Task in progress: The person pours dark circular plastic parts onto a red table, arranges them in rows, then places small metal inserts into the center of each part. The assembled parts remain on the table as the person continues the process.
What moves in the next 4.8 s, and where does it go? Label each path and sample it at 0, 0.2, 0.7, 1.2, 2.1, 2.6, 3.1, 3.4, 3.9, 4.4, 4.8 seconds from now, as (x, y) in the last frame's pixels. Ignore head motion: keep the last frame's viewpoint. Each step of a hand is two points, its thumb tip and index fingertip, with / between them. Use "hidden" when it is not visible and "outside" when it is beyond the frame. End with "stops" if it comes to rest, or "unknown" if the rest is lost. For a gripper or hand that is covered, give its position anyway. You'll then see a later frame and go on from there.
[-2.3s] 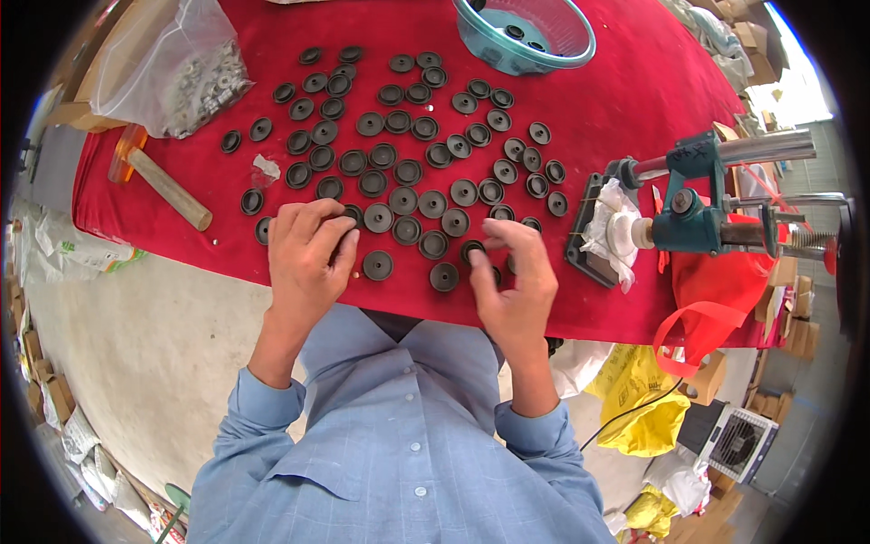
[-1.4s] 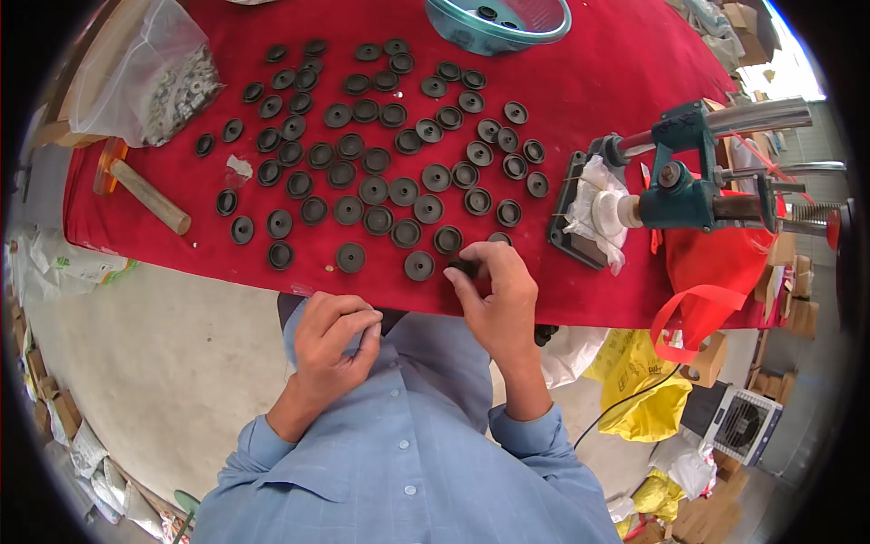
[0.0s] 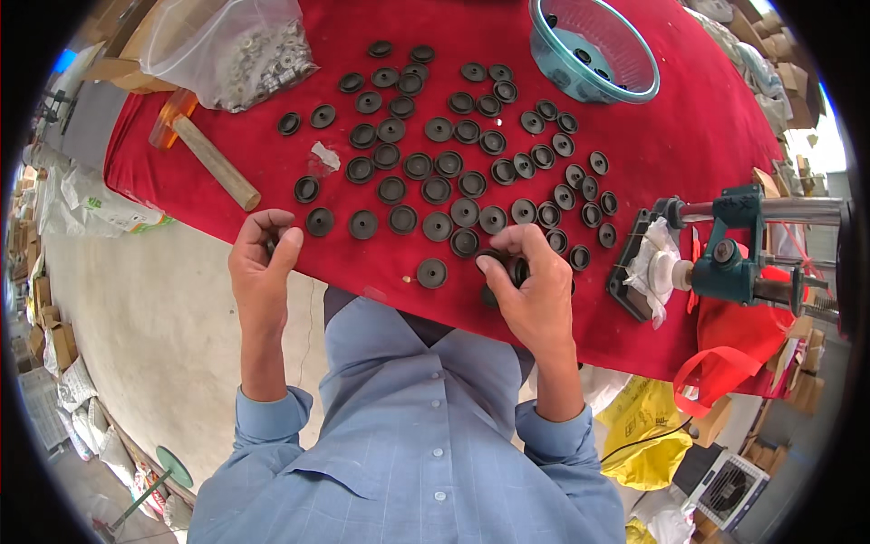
left hand: (294, 231)/(287, 216) (323, 230)/(308, 213) (305, 195)/(294, 174) (326, 169)/(341, 170) (378, 186)/(365, 178) (379, 201)/(380, 173) (394, 202)/(394, 173) (562, 38)/(558, 37) (559, 107)/(558, 93) (518, 178)/(522, 157) (518, 121)/(513, 115)
right hand: (481, 263)/(497, 242) (472, 254)/(481, 226) (456, 258)/(469, 227) (481, 246)/(481, 227) (543, 249)/(563, 230) (541, 234)/(548, 203) (552, 224)/(570, 210) (656, 61)/(659, 50) (622, 182)/(627, 165) (581, 216)/(592, 198) (580, 236)/(585, 207)

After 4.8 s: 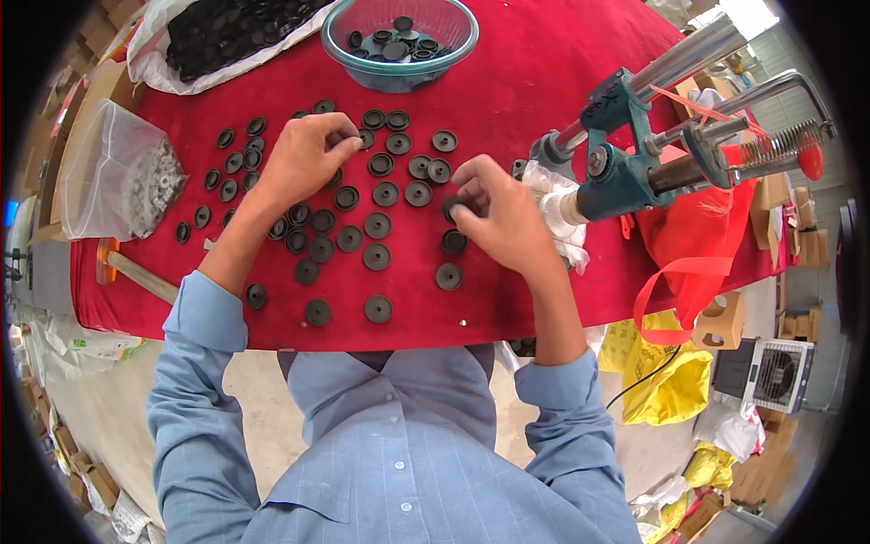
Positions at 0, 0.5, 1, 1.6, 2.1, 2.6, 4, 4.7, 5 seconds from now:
left hand: (355, 143)/(352, 139) (382, 167)/(372, 150) (378, 12)/(375, 4) (317, 96)/(316, 90) (330, 129)/(343, 108) (338, 134)/(339, 112) (319, 184)/(319, 161) (322, 188)/(325, 169) (320, 187)/(323, 171)
right hand: (456, 220)/(452, 189) (464, 251)/(463, 226) (410, 23)/outside (396, 119)/(403, 100) (377, 118)/(375, 104) (347, 114)/(341, 114) (338, 188)/(340, 166) (367, 208)/(358, 183) (365, 204)/(359, 179)

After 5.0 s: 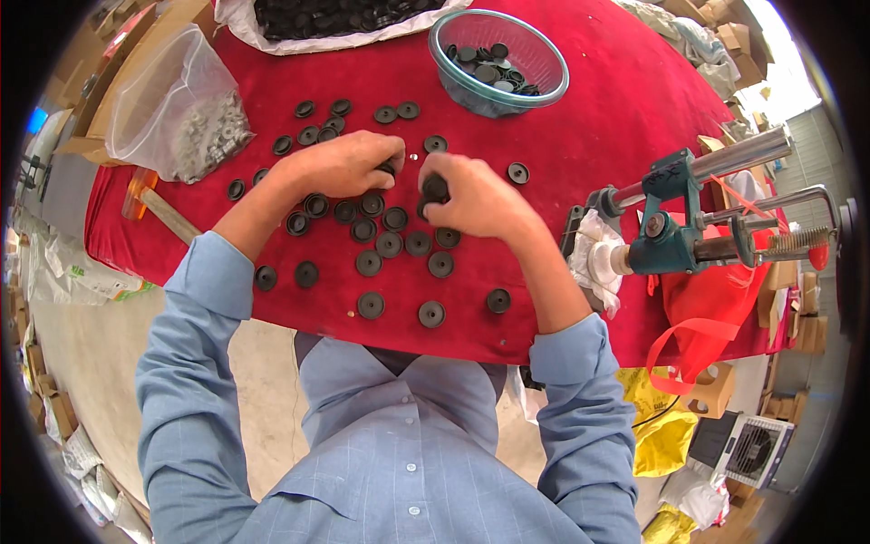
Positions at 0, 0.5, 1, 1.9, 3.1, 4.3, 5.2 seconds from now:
left hand: (387, 184)/(391, 169) (476, 28)/outside (344, 225)/(343, 198) (371, 238)/(376, 197) (360, 254)/(365, 233) (223, 199)/(237, 205) (245, 190)/(232, 184)
right hand: (431, 212)/(429, 187) (526, 45)/(528, 23) (391, 221)/(404, 201) (397, 172)/(407, 154) (333, 181)/(319, 161) (321, 233)/(311, 212) (360, 110)/(358, 110)

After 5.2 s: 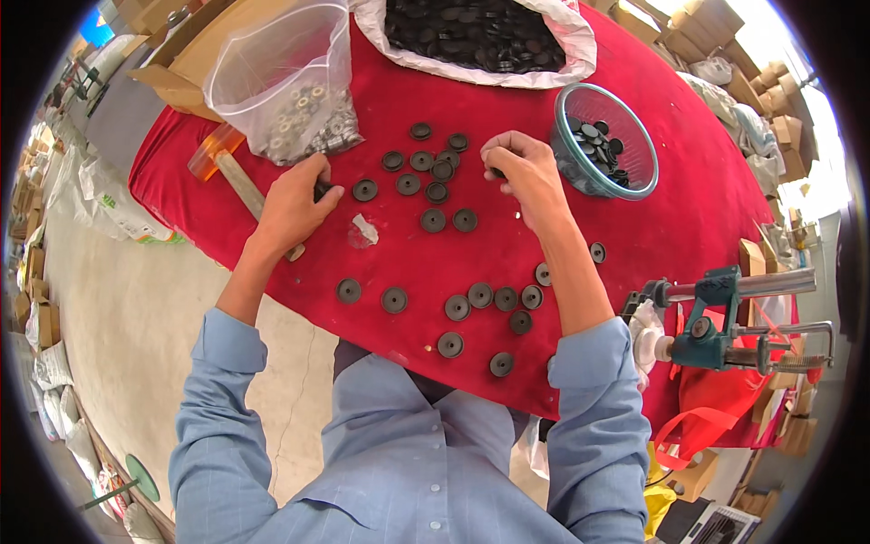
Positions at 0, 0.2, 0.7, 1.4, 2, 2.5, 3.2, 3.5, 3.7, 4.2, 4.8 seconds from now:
left hand: (337, 189)/(324, 178) (341, 171)/(338, 177) (417, 125)/(405, 115) (508, 86)/(507, 84) (508, 85)/(504, 83) (372, 180)/(373, 162) (382, 151)/(376, 145) (434, 137)/(432, 134) (534, 98)/(535, 91) (448, 147)/(453, 111) (474, 208)/(494, 162)
right hand: (483, 155)/(477, 152) (477, 147)/(465, 128) (459, 146)/(457, 124) (625, 106)/(634, 91) (590, 133)/(585, 117) (444, 174)/(439, 159) (436, 202)/(441, 184) (460, 165)/(464, 140) (545, 123)/(547, 101) (616, 215)/(619, 202) (494, 210)/(511, 168)

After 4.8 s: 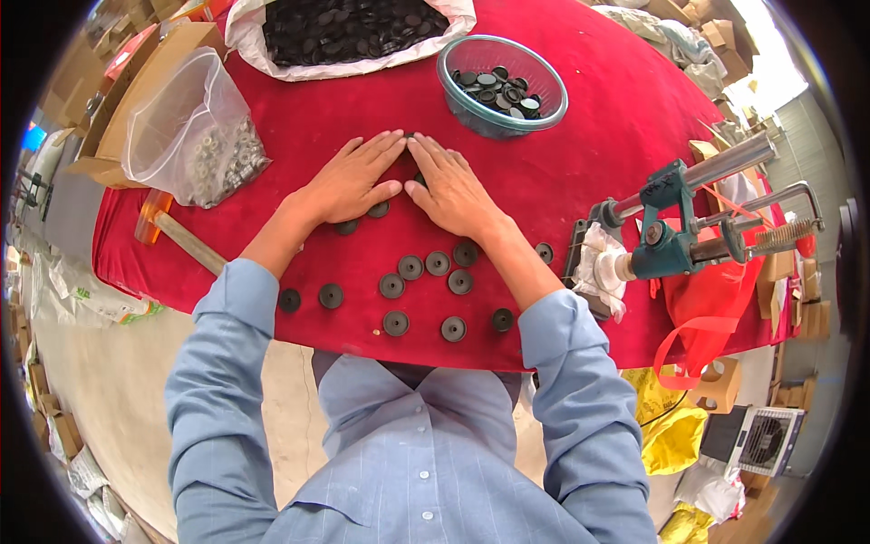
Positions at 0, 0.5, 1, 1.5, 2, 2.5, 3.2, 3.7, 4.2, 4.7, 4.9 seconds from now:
dark round plastic disc: (330, 295) (330, 295) (354, 253) hidden hidden hidden hidden hidden hidden hidden hidden
left hand: (394, 188)/(402, 139) (352, 341)/(308, 269) (370, 265)/(342, 200) (380, 292)/(369, 248) (335, 268)/(319, 234) (374, 245)/(349, 194) (374, 175)/(385, 147) (386, 185)/(397, 159) (358, 206)/(353, 167) (357, 215)/(349, 171) (309, 192)/(311, 161)
right hand: (412, 184)/(418, 140) (480, 297)/(517, 242) (444, 239)/(470, 195) (410, 273)/(419, 247) (431, 187)/(428, 169) (478, 181)/(475, 160) (438, 149)/(422, 133) (435, 164)/(421, 150) (466, 181)/(462, 162) (469, 200)/(457, 167) (484, 199)/(474, 168)

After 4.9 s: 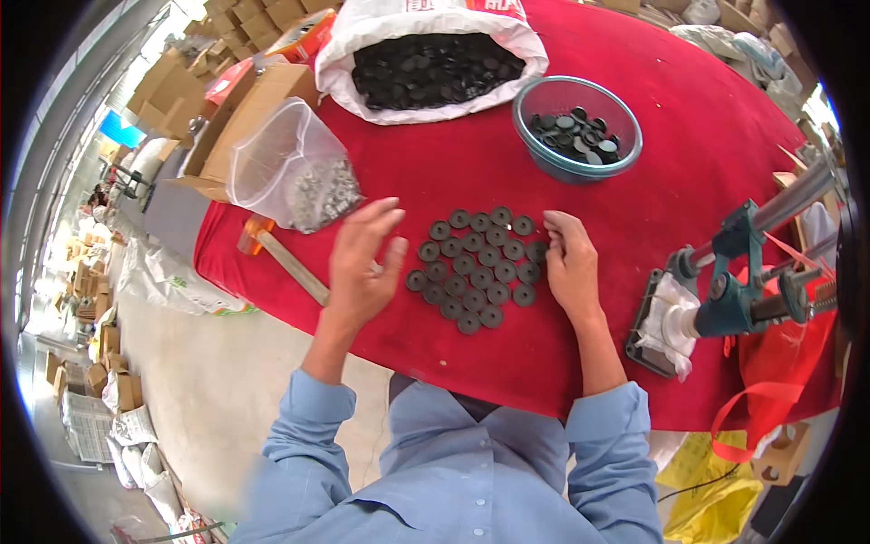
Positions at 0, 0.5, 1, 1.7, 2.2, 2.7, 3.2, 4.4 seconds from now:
clear plastic bag of metal inserts: (292, 169) (295, 176) (290, 184) (286, 187) (289, 187) (291, 191) (295, 189) (311, 178)
left hand: (389, 234)/(390, 207) (300, 174)/(302, 166) (312, 178)/(312, 166) (321, 174)/(320, 164) (323, 175)/(322, 165) (318, 178)/(315, 169) (317, 173)/(314, 165) (486, 202)/(488, 192)
right hand: (559, 244)/(548, 213) (552, 241)/(545, 215) (549, 240)/(544, 219) (546, 233)/(541, 218) (546, 233)/(540, 219) (546, 231)/(539, 219) (545, 232)/(537, 220) (467, 247)/(470, 215)

